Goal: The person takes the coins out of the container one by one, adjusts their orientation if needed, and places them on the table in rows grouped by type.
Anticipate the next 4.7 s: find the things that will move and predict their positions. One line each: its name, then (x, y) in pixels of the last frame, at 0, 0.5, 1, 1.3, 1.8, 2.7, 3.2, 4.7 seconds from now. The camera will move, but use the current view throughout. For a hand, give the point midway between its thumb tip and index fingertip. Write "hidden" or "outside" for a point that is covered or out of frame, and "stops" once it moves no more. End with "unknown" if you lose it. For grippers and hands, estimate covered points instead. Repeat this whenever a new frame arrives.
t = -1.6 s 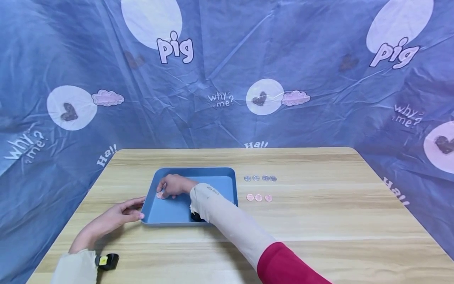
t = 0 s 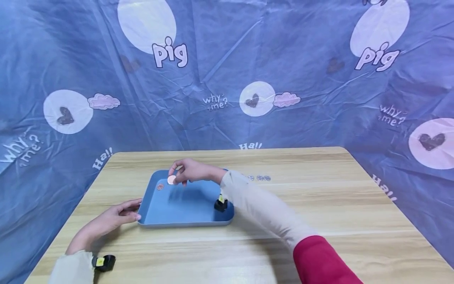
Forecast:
pink-copper coin: (172, 180) (205, 159) (256, 161) (267, 171) (273, 189) (272, 196) stops
right hand: (174, 181) (208, 161) (260, 162) (272, 174) (278, 192) (277, 199) (278, 196) (180, 172)

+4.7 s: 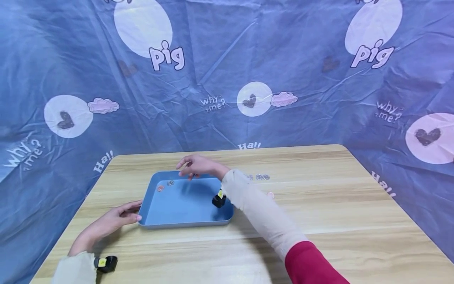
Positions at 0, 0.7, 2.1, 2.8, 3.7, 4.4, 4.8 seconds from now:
silver coin: (170, 183) (170, 183) (170, 184) (172, 187) (174, 191) (175, 190) (200, 174)
right hand: (180, 173) (168, 187) (171, 186) (174, 192) (177, 194) (178, 190) (204, 177)

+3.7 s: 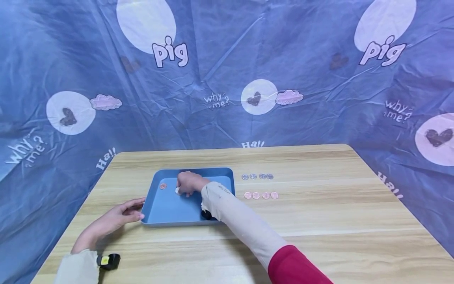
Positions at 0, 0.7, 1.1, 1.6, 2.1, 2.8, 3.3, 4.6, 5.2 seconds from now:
silver coin: (177, 190) (178, 189) (204, 174) (256, 165) (276, 172) (277, 176) stops
right hand: (180, 193) (181, 189) (207, 176) (260, 167) (281, 174) (283, 178) (285, 173) (190, 164) (168, 182)

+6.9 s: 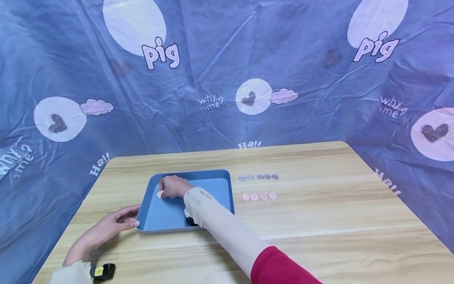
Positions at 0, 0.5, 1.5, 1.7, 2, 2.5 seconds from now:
pink-copper coin: (160, 194) (162, 191) (210, 171) (234, 175) (265, 184) (284, 193)
right hand: (163, 196) (163, 195) (213, 172) (237, 176) (270, 186) (288, 194)

